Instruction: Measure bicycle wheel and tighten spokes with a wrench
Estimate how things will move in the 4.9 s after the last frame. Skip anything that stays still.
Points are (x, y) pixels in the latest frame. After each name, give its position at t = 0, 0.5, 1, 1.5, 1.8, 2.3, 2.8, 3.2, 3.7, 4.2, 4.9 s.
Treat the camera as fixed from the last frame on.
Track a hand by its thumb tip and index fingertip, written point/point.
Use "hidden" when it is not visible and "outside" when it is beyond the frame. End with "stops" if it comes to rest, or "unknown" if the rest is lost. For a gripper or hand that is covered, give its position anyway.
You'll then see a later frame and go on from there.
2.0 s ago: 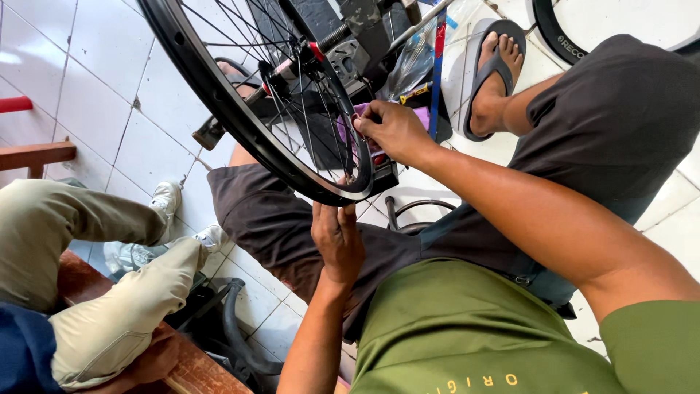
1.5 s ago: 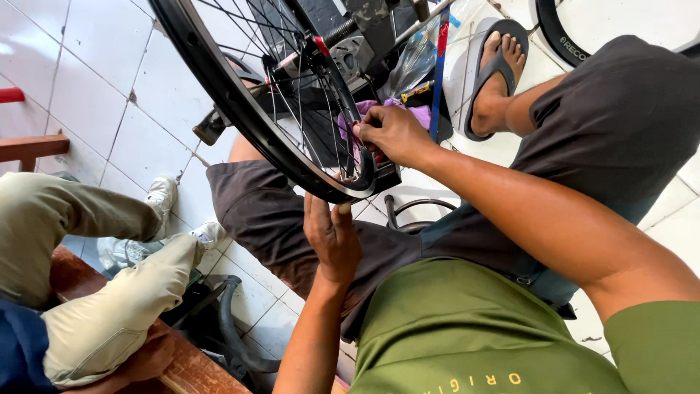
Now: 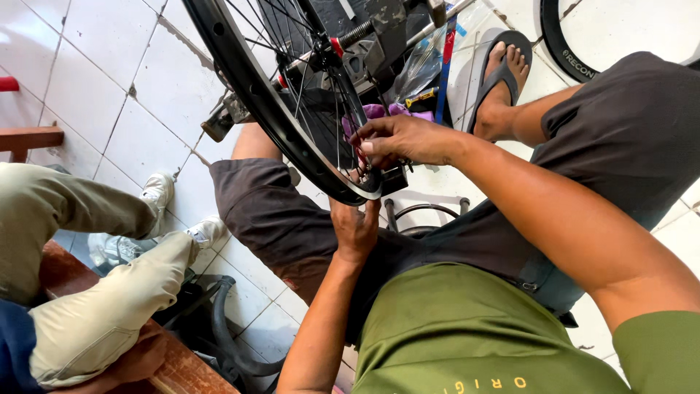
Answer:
small red spoke wrench: (359, 153) (357, 154) (359, 147) (362, 155) (359, 151) (364, 129) (366, 132) (370, 137) (368, 134) (366, 136) (358, 151)
right hand: (361, 148)/(353, 140) (350, 154)/(365, 141) (363, 148)/(359, 137) (353, 152)/(355, 144) (352, 156)/(359, 144) (363, 112)/(366, 113) (361, 121)/(361, 120) (364, 128)/(360, 128) (361, 138)/(367, 126) (360, 143)/(365, 129) (354, 152)/(353, 142)

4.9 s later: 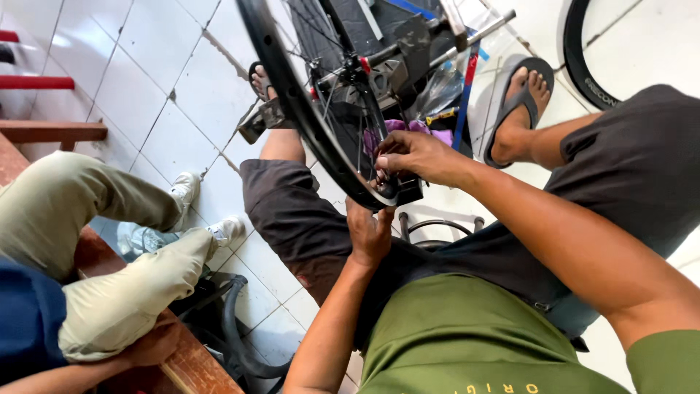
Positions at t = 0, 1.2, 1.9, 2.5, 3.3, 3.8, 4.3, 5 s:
small red spoke wrench: (378, 162) (383, 161) (380, 152) (403, 107) (385, 139) (383, 154) (380, 157) (381, 166)
left hand: (395, 205)/(380, 179) (392, 208)/(382, 178) (400, 198)/(390, 185) (396, 205)/(385, 183) (367, 205)/(357, 182) (395, 202)/(389, 182) (390, 207)/(378, 185) (394, 206)/(383, 184)
right hand: (375, 162)/(373, 154) (384, 159)/(381, 151) (371, 158)/(388, 156) (405, 112)/(406, 111) (392, 144)/(390, 135) (392, 151)/(388, 146) (386, 157)/(383, 151) (376, 164)/(376, 155)

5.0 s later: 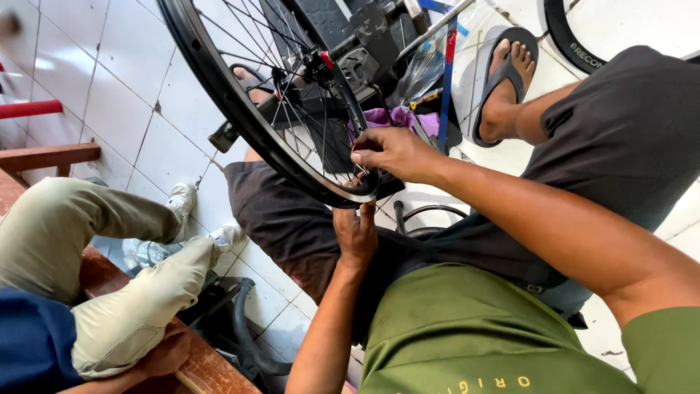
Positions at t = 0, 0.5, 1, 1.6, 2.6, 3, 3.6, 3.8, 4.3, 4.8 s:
black spoked bicycle wheel with red hub: (291, 72) (290, 70) (291, 69) (293, 75) (291, 68) (292, 69) (294, 72) (295, 74) (306, 67) (271, 154)
small red spoke wrench: (357, 158) (359, 152) (356, 148) (359, 161) (357, 138) hidden hidden hidden hidden hidden
left hand: (374, 197)/(361, 176) (379, 196)/(371, 179) (376, 192)/(364, 174) (374, 194)/(364, 176) (376, 192)/(360, 171) (366, 201)/(363, 175) (370, 199)/(356, 172) (368, 201)/(356, 173) (346, 136)/(350, 127) (270, 185)/(264, 134)
right hand: (350, 157)/(351, 147) (346, 157)/(361, 151) (360, 151)/(362, 145) (353, 153)/(361, 150) (347, 131)/(361, 142) (364, 96)/(382, 108) (365, 111)/(365, 117) (347, 142)/(354, 137) (357, 134)/(359, 128) (408, 163)/(404, 156)

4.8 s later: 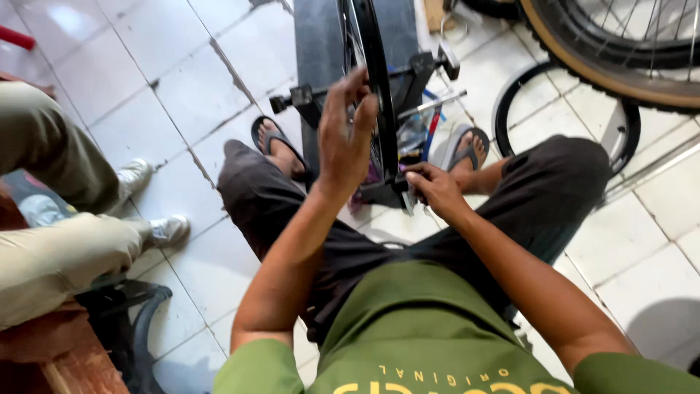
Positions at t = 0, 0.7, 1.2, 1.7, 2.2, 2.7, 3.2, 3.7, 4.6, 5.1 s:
black spoked bicycle wheel with red hub: (370, 83) (368, 86) (366, 81) (368, 83) (364, 75) (363, 69) (367, 75) stops
left hand: (365, 101)/(364, 73) (387, 151)/(375, 118) (386, 162)/(378, 147) (385, 176)/(365, 178) (382, 172)/(363, 179) (382, 152)/(371, 140) (376, 176)/(359, 179) (381, 177)/(361, 183) stops
right hand: (411, 169)/(405, 166) (395, 189)/(394, 180) stops

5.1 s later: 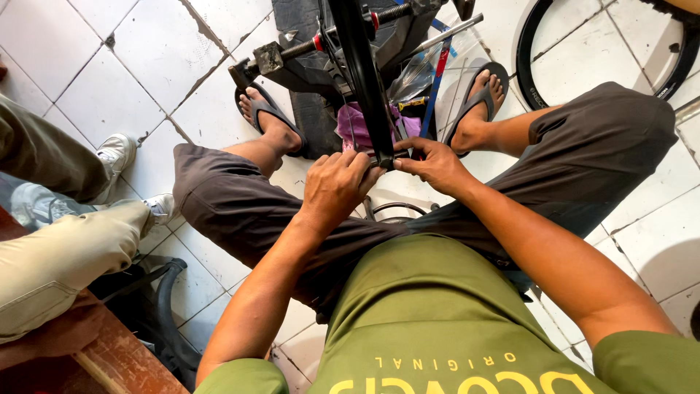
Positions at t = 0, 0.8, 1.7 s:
left hand: (383, 166)/(361, 172) (381, 164)/(371, 156) (350, 150)/(360, 148)

